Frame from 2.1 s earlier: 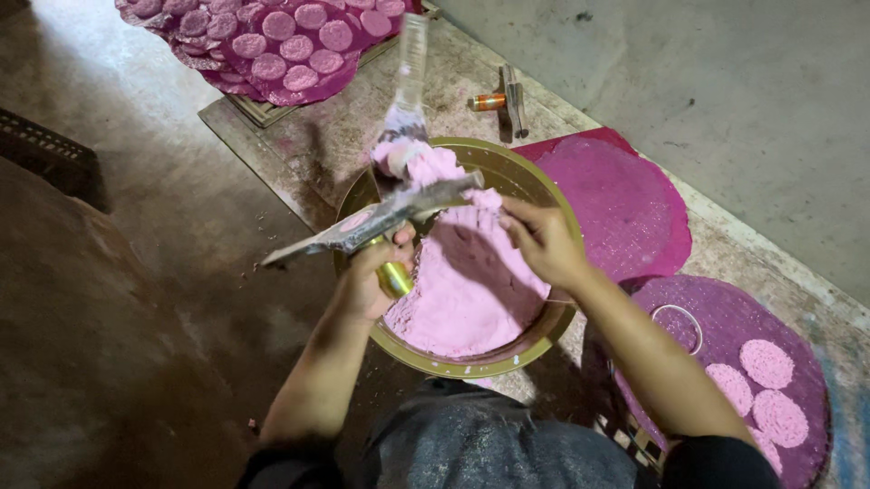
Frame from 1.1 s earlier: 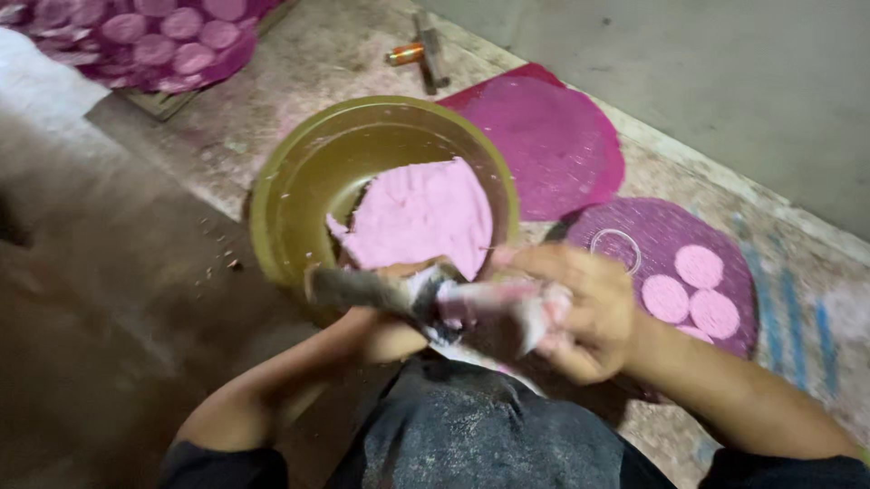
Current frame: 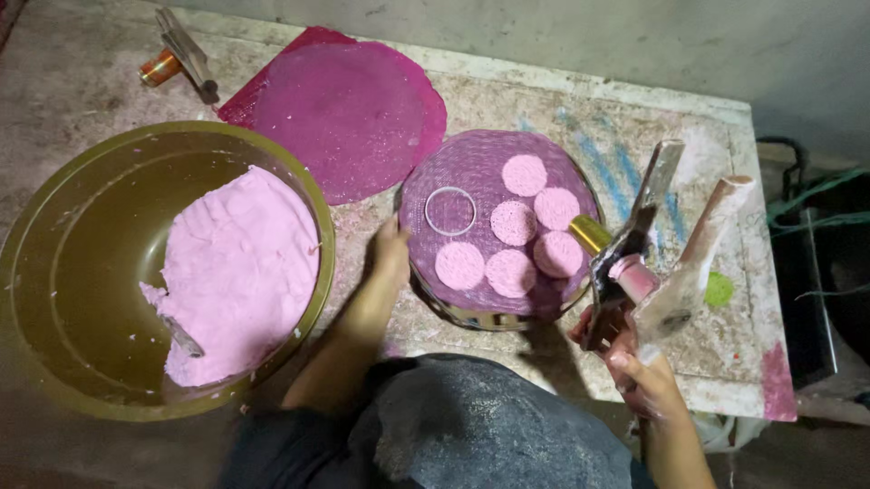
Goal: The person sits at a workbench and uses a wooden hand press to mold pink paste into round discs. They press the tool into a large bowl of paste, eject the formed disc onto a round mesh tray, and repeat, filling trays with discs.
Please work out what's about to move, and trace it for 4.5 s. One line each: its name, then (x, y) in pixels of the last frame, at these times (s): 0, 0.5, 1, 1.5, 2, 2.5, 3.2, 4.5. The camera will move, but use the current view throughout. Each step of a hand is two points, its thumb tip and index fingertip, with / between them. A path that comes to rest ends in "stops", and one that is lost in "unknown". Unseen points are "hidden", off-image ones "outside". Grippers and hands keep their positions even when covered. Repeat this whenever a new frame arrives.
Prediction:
wooden hand press with brass barrel: (642, 278) (617, 273) (491, 279) (451, 220) (463, 210) (463, 224) (467, 213) (563, 211)
white plastic ring mold: (450, 211) (452, 248) (435, 241) (435, 241) (435, 241) (435, 241) (435, 241) (468, 198)
left hand: (412, 219)/(411, 198) (434, 284)/(442, 266) (375, 193)/(446, 162) (339, 173)/(363, 162) (365, 151)/(387, 155) (375, 170)/(389, 167) (362, 142)/(396, 132) (476, 163)/(478, 140)
right hand: (619, 358)/(602, 303) (592, 342)/(578, 291) (557, 295)/(525, 338) (499, 234)/(516, 284) (501, 231)/(516, 246) (501, 238)/(519, 277) (506, 237)/(497, 244) (595, 245)/(563, 269)

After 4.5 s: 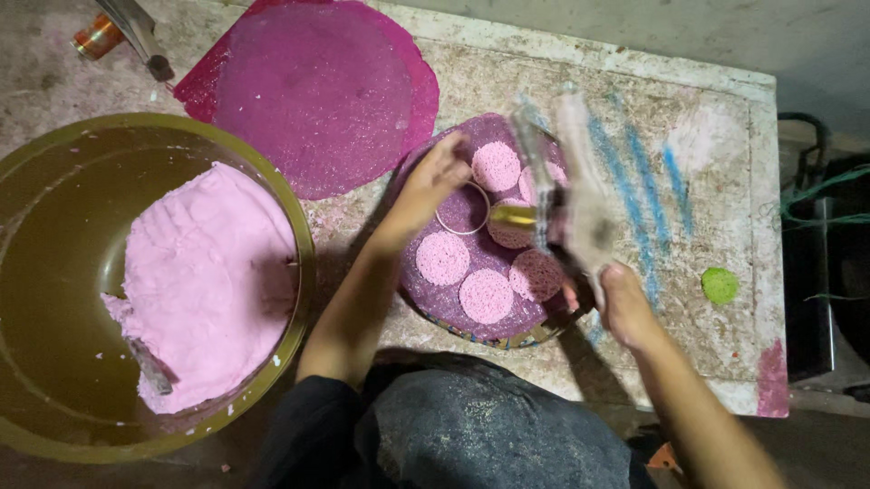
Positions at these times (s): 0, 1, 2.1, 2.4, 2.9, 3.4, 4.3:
wooden hand press with brass barrel: (568, 217) (483, 170) (477, 164) (489, 164) (603, 181) (644, 216) outside
white plastic ring mold: (462, 206) (461, 208) (461, 208) (461, 208) (464, 206) (441, 150) (443, 155)
left hand: (472, 169)/(474, 134) (363, 93)/(396, 120) (361, 86)/(407, 94) (414, 151)/(435, 155) (477, 234)/(445, 164) (460, 179)/(422, 102) outside/(379, 457)
right hand: (602, 262)/(565, 278) (514, 186)/(533, 197) (512, 177)/(524, 194) (531, 183)/(535, 207) (627, 224)/(585, 239) (664, 262)/(615, 271) outside/(441, 458)

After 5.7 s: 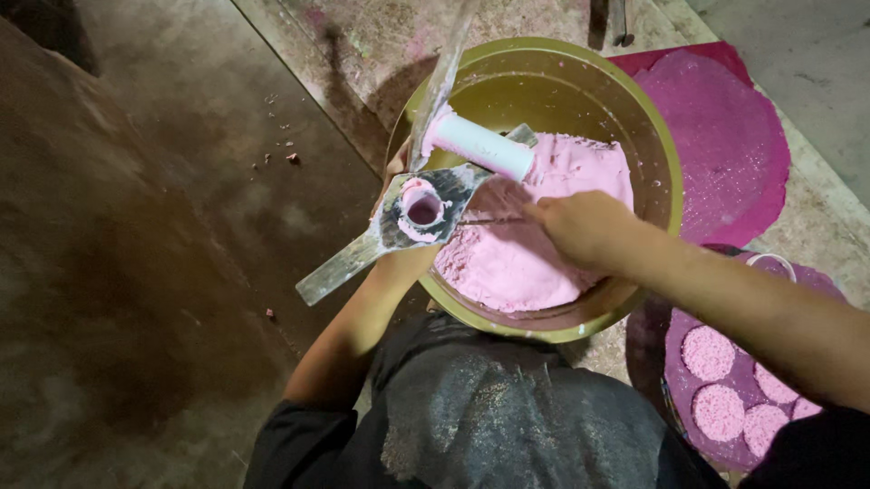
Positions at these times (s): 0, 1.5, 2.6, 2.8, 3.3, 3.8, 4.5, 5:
wooden hand press with brass barrel: (428, 190) (518, 204) (477, 135) (472, 120) (436, 65) (688, 313) (808, 462) outside
metal knife: (500, 220) (558, 239) (537, 183) (562, 214) (514, 234) (500, 249) (482, 269) (482, 269)
woven bamboo tray: (748, 371) (748, 371) (748, 371) (748, 371) (748, 371) (748, 371) (748, 371) (762, 384)
left hand: (463, 191)/(443, 158) (529, 232)/(528, 162) (493, 157)/(468, 96) (501, 154)/(475, 82) (462, 101)/(439, 67) (620, 340)/(636, 311) (754, 464)/(785, 438) (770, 285)/(772, 275)
right hand: (551, 241)/(523, 213) (608, 273)/(596, 243) (564, 246)/(566, 200) (588, 256)/(578, 214) (551, 277)/(529, 237) outside outside/(833, 451) outside

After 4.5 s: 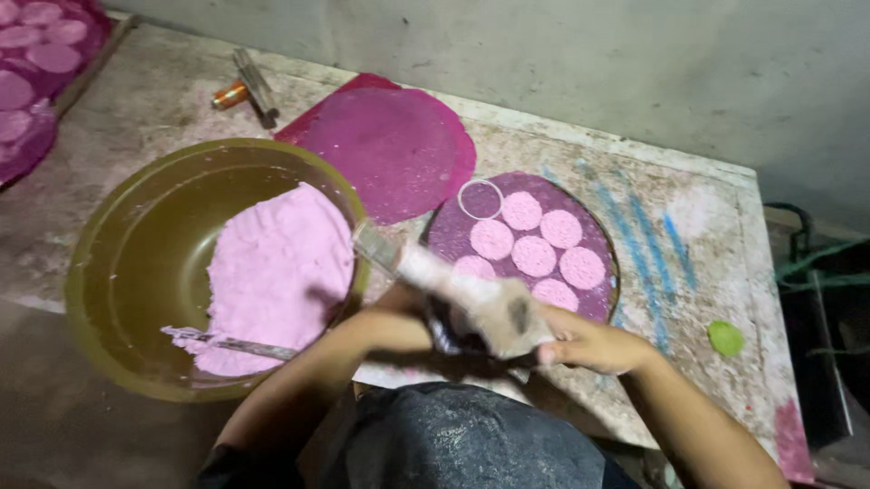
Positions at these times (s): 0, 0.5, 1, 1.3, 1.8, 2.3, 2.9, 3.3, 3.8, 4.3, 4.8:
wooden hand press with brass barrel: (483, 312) (679, 335) (620, 294) (596, 289) (567, 269) (515, 233) (501, 226) (480, 221) (491, 219) (544, 231) (744, 330)
white plastic ring mold: (480, 198) (480, 198) (480, 198) (480, 198) (480, 198) (480, 198) (480, 198) (480, 198) (480, 198) (480, 198) (476, 257)
round purple mesh sheet: (519, 251) (522, 264) (537, 273) (525, 270) (540, 252) stops
woven bamboo tray: (521, 258) (522, 272) (538, 272) (527, 269) (545, 254) stops
left hand: (464, 341)/(478, 306) (461, 205)/(465, 197) (486, 313)/(471, 287) (475, 320)/(452, 285) (460, 253)/(429, 230) (426, 166)/(445, 167) (424, 174)/(435, 175) (400, 153)/(415, 162) (412, 154)/(429, 162) (465, 197)/(456, 182) (483, 280)/(473, 222)
right hand: (533, 363)/(497, 292) (656, 398)/(635, 359) (615, 356)/(592, 330) (596, 352)/(579, 329) (604, 316)/(568, 323) (560, 234)/(559, 283) (535, 238)/(552, 270) (508, 237)/(513, 248) (521, 231)/(530, 256) (576, 259)/(558, 262) (754, 375)/(705, 351)

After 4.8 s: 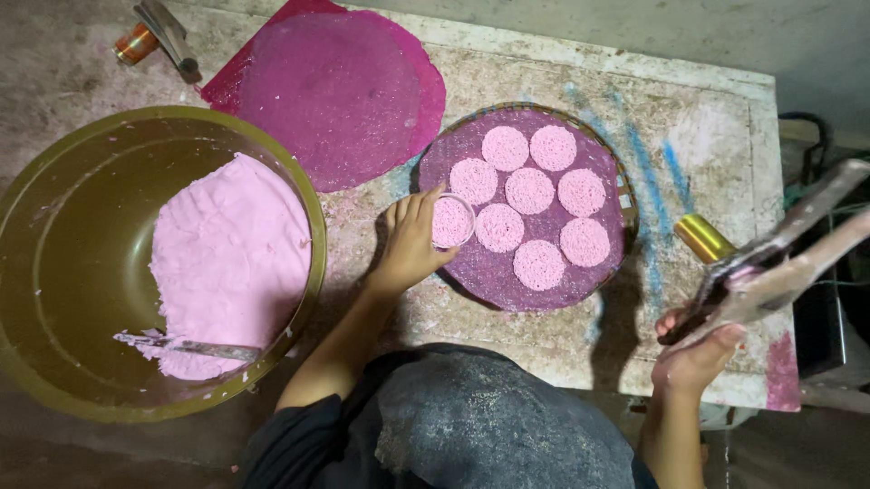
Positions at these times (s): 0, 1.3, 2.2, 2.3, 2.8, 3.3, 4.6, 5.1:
wooden hand press with brass barrel: (745, 283) (683, 313) (683, 313) (683, 313) (683, 313) (668, 310) (671, 242) (633, 219)
white plastic ring mold: (450, 220) (392, 295) (392, 295) (392, 295) (392, 295) (392, 295) (392, 295) (433, 252)
round purple mesh sheet: (522, 208) (516, 208) (688, 161) (708, 154) (701, 152) stops
round purple mesh sheet: (330, 99) (330, 99) (330, 99) (330, 99) (335, 95) (342, 98) (524, 188) (524, 188)
left hand: (457, 248)/(440, 184) (449, 170)/(438, 137) (664, 77)/(658, 70) (684, 75)/(681, 69) (470, 102)/(461, 64) (397, 165)/(383, 145) (464, 254)/(457, 231) (413, 250)/(405, 249)
right hand: (752, 337)/(700, 306) (623, 222)/(631, 213) (855, 131)/(856, 133) outside (727, 286)/(750, 265) (643, 345)/(687, 332) (661, 305)/(650, 304) (660, 273)/(610, 261)

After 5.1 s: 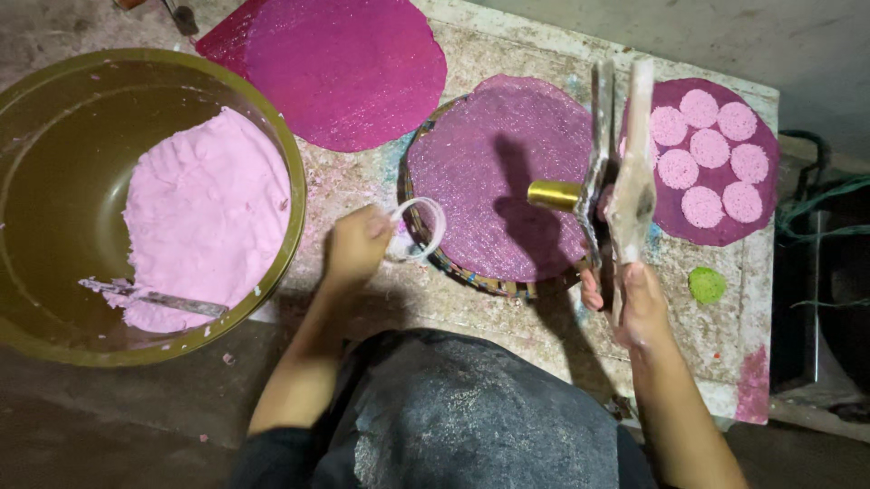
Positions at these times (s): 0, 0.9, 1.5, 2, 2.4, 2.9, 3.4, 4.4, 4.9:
wooden hand press with brass barrel: (614, 204) (462, 188) (472, 176) (520, 169) (348, 355) (158, 396) outside outside (59, 248)
white plastic ring mold: (416, 228) (466, 221) stops
metal knife: (163, 299) (163, 299) (163, 299) (163, 299) (163, 299) (163, 299) (163, 299) (234, 277) (98, 178)
left hand: (395, 223)/(387, 222) (372, 119)/(384, 142) (386, 104)/(394, 129) (451, 118)/(463, 119) (422, 351)/(450, 340) (171, 377)/(189, 343) (42, 283)/(64, 278) (2, 256)/outside (108, 249)/(33, 202)
right hand: (637, 264)/(590, 251) (503, 199)/(520, 228) (509, 190)/(522, 204) (570, 174)/(588, 208) (464, 370)/(492, 274) (290, 385)/(321, 341) (126, 194)/(27, 163) (236, 283)/(223, 280) (132, 187)/(122, 173)

